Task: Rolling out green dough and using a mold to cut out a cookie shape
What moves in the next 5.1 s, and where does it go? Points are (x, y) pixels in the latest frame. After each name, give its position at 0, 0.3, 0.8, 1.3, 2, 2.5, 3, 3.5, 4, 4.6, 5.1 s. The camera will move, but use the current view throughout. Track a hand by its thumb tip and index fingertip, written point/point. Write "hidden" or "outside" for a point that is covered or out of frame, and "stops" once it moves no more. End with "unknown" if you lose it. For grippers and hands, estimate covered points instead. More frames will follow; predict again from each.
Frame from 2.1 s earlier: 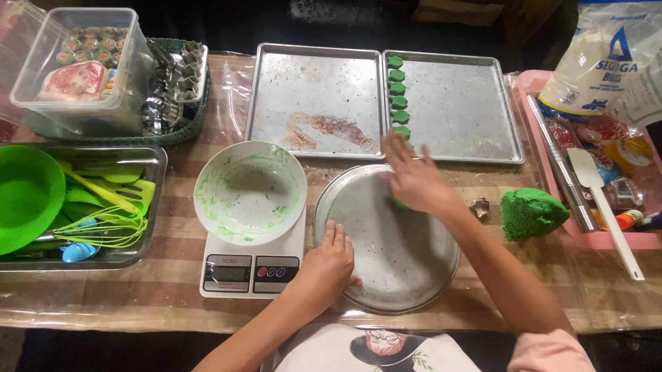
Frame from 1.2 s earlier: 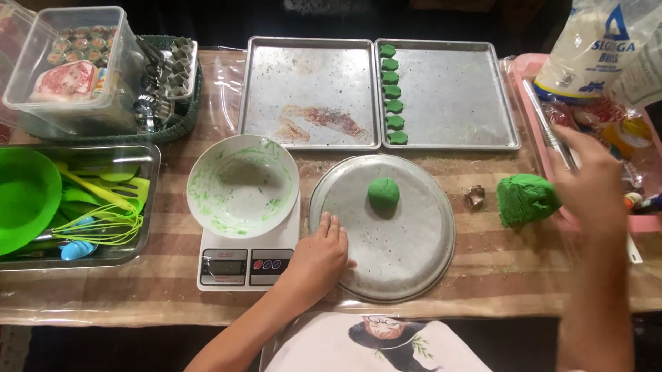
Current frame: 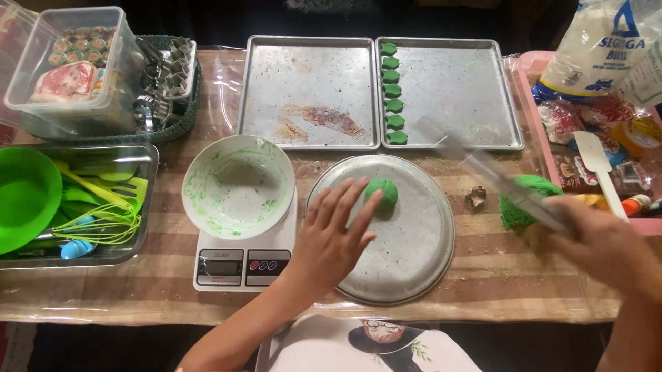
steel rolling pin: (501, 182) (414, 231) (395, 202) (386, 196) (384, 187) (383, 180) (384, 193) (383, 198) (382, 181) (380, 186) (379, 200)
left hand: (376, 233)/(379, 194) (349, 211)/(351, 225) (361, 216)/(344, 205) (351, 207)/(346, 194) (373, 175)/(350, 148) (367, 156)/(354, 136) (367, 189)/(351, 161) (371, 204)/(345, 171) (364, 151)/(355, 126) (363, 169)/(355, 154) (356, 209)/(353, 175)
right hand: (545, 238)/(539, 221) (464, 252)/(461, 230) (436, 215)/(438, 198) (426, 210)/(425, 193) (410, 179)/(416, 145) (414, 158)/(418, 132) (421, 188)/(421, 159) (415, 197)/(421, 166) (411, 161)/(416, 133) (414, 174)/(418, 148) (417, 209)/(428, 175)

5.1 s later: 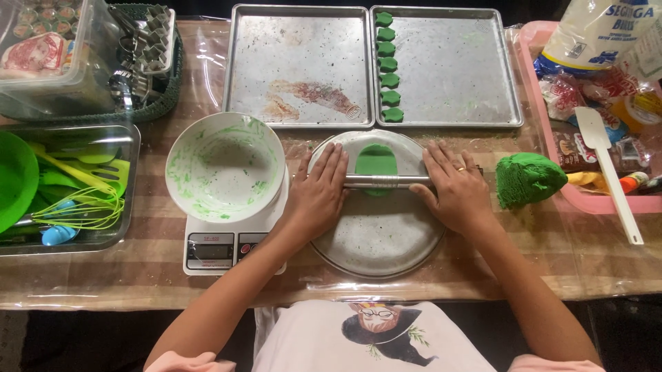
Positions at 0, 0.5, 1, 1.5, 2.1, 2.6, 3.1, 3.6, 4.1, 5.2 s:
small piece of green dough: (375, 169) (375, 169) (381, 180) (377, 187) (377, 166) stops
steel rolling pin: (373, 181) (375, 197) (380, 216) (375, 217) (372, 217) (378, 201) (373, 176) (371, 173) (374, 171) (376, 153)
left hand: (350, 190)/(347, 155) (369, 203)/(362, 165) (385, 175)/(386, 152) (387, 178)/(385, 163) (367, 157)/(367, 144) (375, 184)/(367, 167) (338, 185)/(335, 176) (343, 187)/(339, 155) (364, 165)/(339, 144) (341, 113)/(336, 84)
right hand: (412, 190)/(424, 154) (426, 211)/(425, 188) (430, 214)/(426, 194) (428, 212)/(425, 194) (429, 213)/(425, 195) (438, 210)/(433, 188) (430, 186)/(432, 168) (424, 185)/(422, 167) (416, 175)/(417, 143) (403, 131)/(412, 104)

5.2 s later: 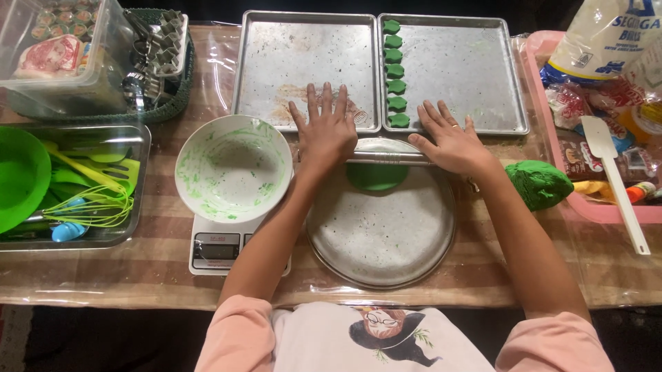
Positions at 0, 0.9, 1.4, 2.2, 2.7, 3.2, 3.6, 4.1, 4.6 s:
small piece of green dough: (376, 170) (376, 170) (376, 170) (382, 175) (382, 178) (387, 172) (390, 180) (384, 176) (382, 176)
steel rolling pin: (381, 157) (380, 173) (379, 184) (385, 218) (385, 217) (388, 223) (388, 223) (387, 223) (386, 214)
left hand: (347, 117)/(342, 89) (364, 149)/(354, 128) (366, 180)/(350, 149) (395, 175)/(385, 152) (394, 169)/(394, 157) (379, 157)/(380, 144) (394, 168)/(396, 157) (387, 161)/(391, 149) (383, 156)/(387, 139)
right hand: (408, 136)/(417, 110) (415, 167)/(421, 138) (414, 195)/(426, 153) (445, 206)/(431, 187) (444, 205)/(433, 187) (438, 208)/(434, 191) (438, 209)/(434, 191) (439, 210)/(435, 193) (442, 207)/(439, 188)

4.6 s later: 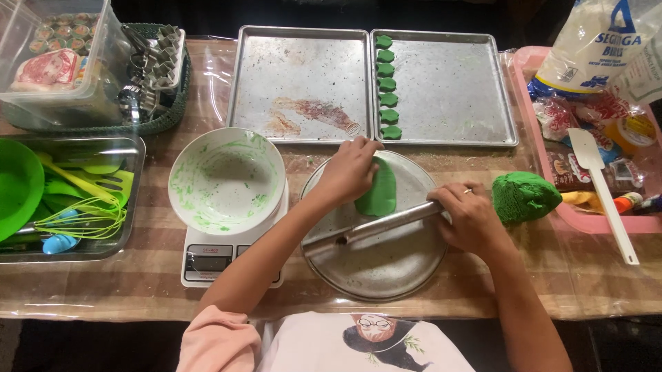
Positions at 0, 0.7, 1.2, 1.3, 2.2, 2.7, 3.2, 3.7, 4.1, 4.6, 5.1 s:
steel rolling pin: (381, 224) (373, 185) (373, 174) (372, 171) (374, 173) (375, 182) (374, 190) (379, 201) (374, 237) stops
left hand: (377, 167)/(381, 151) (347, 198)/(340, 176) (366, 174)/(340, 145) (366, 162)/(340, 137) (356, 161)/(339, 138) (356, 185)/(339, 153) (348, 201)/(340, 168) (346, 222)/(345, 205) (374, 184)/(378, 153) (383, 180)/(382, 157) (386, 174)/(385, 169)
right hand: (436, 217)/(432, 198) (418, 193)/(413, 169) (400, 170)/(407, 138) (399, 164)/(407, 133) (400, 166)/(410, 140) (402, 187)/(414, 152) (414, 204)/(415, 162) (430, 202)/(430, 181) (422, 222)/(423, 210) stops

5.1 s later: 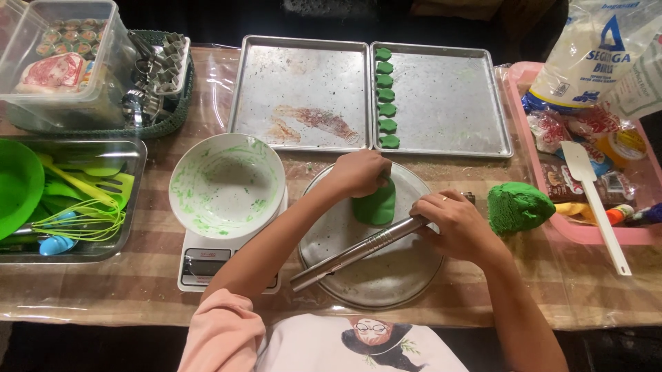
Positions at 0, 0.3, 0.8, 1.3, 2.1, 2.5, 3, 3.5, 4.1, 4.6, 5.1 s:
small piece of green dough: (373, 200) (374, 203) (387, 198) (378, 194) stops
steel rolling pin: (371, 244) (372, 244) (373, 246) (373, 241) (373, 240) (378, 217) (375, 195) (374, 195) (373, 195) (372, 198) (371, 192)
left hand: (384, 182)/(383, 177) (388, 198)/(384, 189) (392, 189)/(392, 176) (376, 185)/(376, 173) (374, 184)/(374, 173) (371, 176)/(367, 163) (348, 201)/(342, 191) (351, 203)/(339, 189) (349, 206)/(337, 187) (346, 210)/(334, 190) (362, 206)/(342, 168)
right hand: (419, 230)/(419, 218) (420, 230)/(420, 219) (423, 228)/(424, 217) (425, 228)/(424, 213) (427, 228)/(424, 211) (433, 219)/(434, 200) (422, 207)/(424, 185) (420, 210)/(431, 191) (414, 209)/(422, 191) (412, 209)/(418, 190) (407, 202)/(412, 169)

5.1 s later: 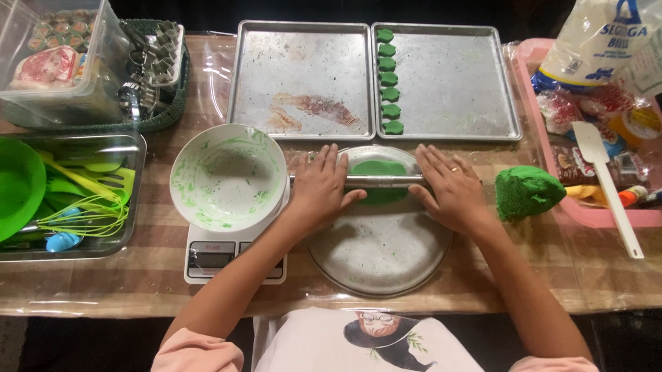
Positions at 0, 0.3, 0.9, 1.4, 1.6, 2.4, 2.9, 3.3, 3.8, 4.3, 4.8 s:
steel rolling pin: (374, 180) (375, 177) (376, 163) (377, 162) (376, 165) (376, 175) (376, 180) (375, 183) (377, 187) (385, 185) (391, 190)
left hand: (365, 195)/(344, 156) (362, 171)/(340, 146) (355, 137)/(348, 113) (352, 135)/(345, 114) (355, 141)/(347, 119) (357, 159)/(343, 139) (357, 173)/(341, 147) (356, 186)/(340, 154) (342, 202)/(342, 174) (349, 199)/(341, 187) (357, 201)/(348, 195)
right hand: (412, 189)/(416, 155) (409, 177)/(413, 146) (406, 147)/(413, 120) (405, 145)/(412, 120) (407, 149)/(413, 125) (410, 169)/(418, 142) (409, 182)/(420, 148) (409, 192)/(420, 156) (421, 194)/(426, 176) (437, 186)/(444, 168) (445, 189)/(453, 177)

